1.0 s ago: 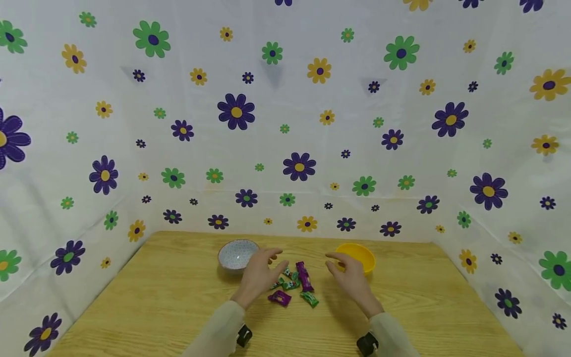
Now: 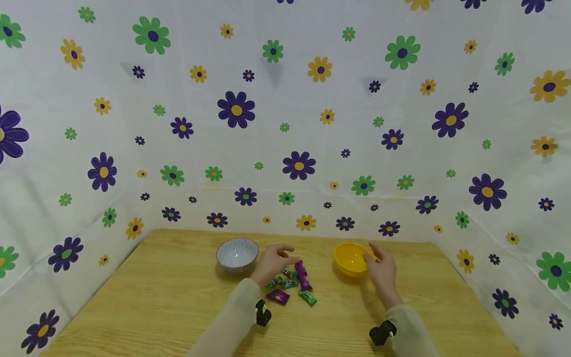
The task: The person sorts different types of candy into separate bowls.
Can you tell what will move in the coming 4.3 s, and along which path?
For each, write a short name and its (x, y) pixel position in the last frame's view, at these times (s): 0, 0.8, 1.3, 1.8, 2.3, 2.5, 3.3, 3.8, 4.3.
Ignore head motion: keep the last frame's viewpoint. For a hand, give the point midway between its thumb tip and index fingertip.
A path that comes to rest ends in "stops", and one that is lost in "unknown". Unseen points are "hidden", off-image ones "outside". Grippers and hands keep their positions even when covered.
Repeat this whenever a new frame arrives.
purple wrapped candy: (300, 269) (300, 269) (300, 269) (300, 269) (301, 268) (301, 267) (303, 263) (310, 255) (326, 254)
left hand: (288, 249) (288, 255) (289, 258) (290, 260) (291, 261) (292, 261) (290, 255) (296, 247) (311, 246)

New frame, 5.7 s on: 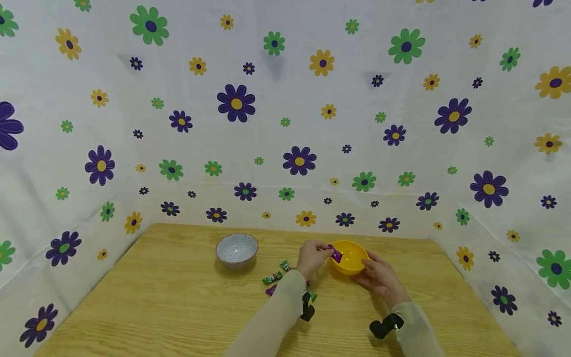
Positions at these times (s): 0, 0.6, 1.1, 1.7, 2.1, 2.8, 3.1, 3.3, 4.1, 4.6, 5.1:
purple wrapped candy: (335, 254) (344, 265) stops
purple wrapped candy: (304, 279) (304, 279) (304, 279) (304, 279) (305, 279) (305, 279) (305, 279) (305, 279) (304, 278) (308, 279) (311, 266)
left hand: (320, 246) (314, 245) (299, 252) (297, 266) (297, 269) (298, 270) (298, 269) (298, 269) (296, 271) (297, 266) (297, 256)

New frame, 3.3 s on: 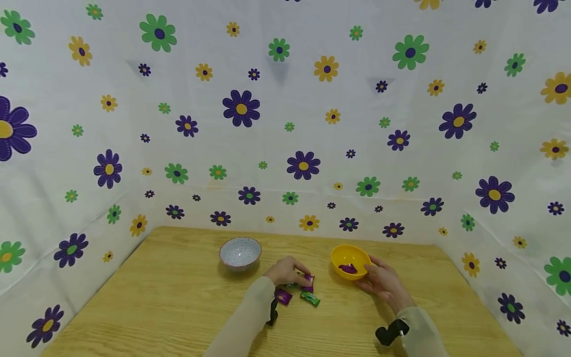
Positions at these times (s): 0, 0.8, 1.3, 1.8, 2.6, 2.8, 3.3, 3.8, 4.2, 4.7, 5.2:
purple wrapped candy: (309, 284) (307, 283) (311, 284) (314, 270) (328, 261) (333, 259) (343, 263) stops
left hand: (301, 273) (299, 275) (300, 270) (301, 260) (312, 251) (316, 249) (325, 252) (326, 257) (318, 254) (309, 257) (293, 255)

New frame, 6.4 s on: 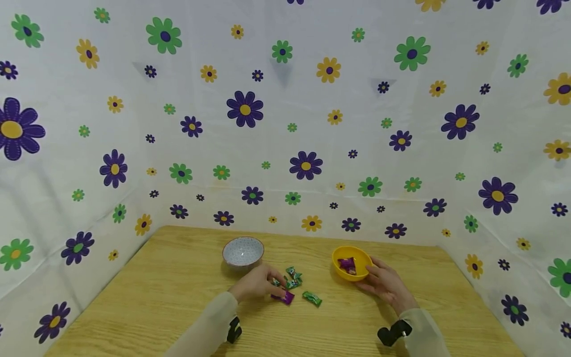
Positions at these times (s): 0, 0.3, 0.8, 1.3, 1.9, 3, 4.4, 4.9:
purple wrapped candy: (284, 297) (285, 295) (284, 297) (286, 297) (294, 285) (338, 260) (346, 263) (346, 263)
left hand: (278, 284) (277, 286) (277, 288) (278, 288) (283, 278) (323, 255) (317, 258) (303, 258)

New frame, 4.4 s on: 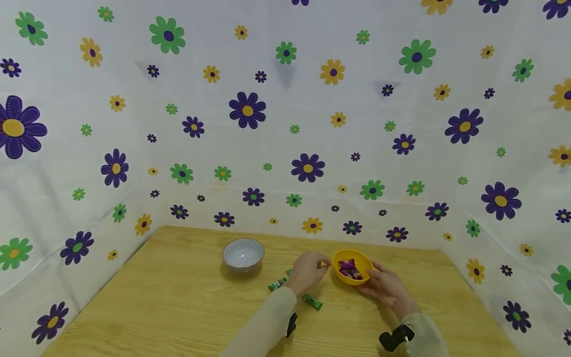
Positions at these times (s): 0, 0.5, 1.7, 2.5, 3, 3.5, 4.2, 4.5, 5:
left hand: (318, 261) (303, 261) (244, 242) (220, 243) (223, 246) stops
right hand: (355, 260) (355, 260) (355, 260) (362, 258) (350, 259) (324, 267) (300, 284) (297, 286) (295, 294)

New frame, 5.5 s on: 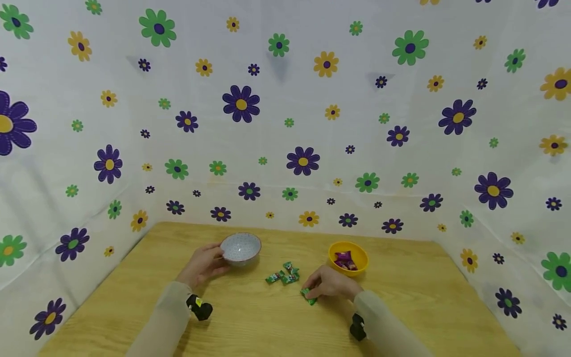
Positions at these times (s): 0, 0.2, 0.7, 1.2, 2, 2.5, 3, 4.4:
green wrapped candy: (309, 296) (308, 296) (309, 295) (301, 286) (278, 259) (256, 250) (240, 258) (240, 258)
right hand: (294, 287) (296, 285) (294, 286) (290, 274) (269, 252) (250, 243) (256, 245) (281, 257)

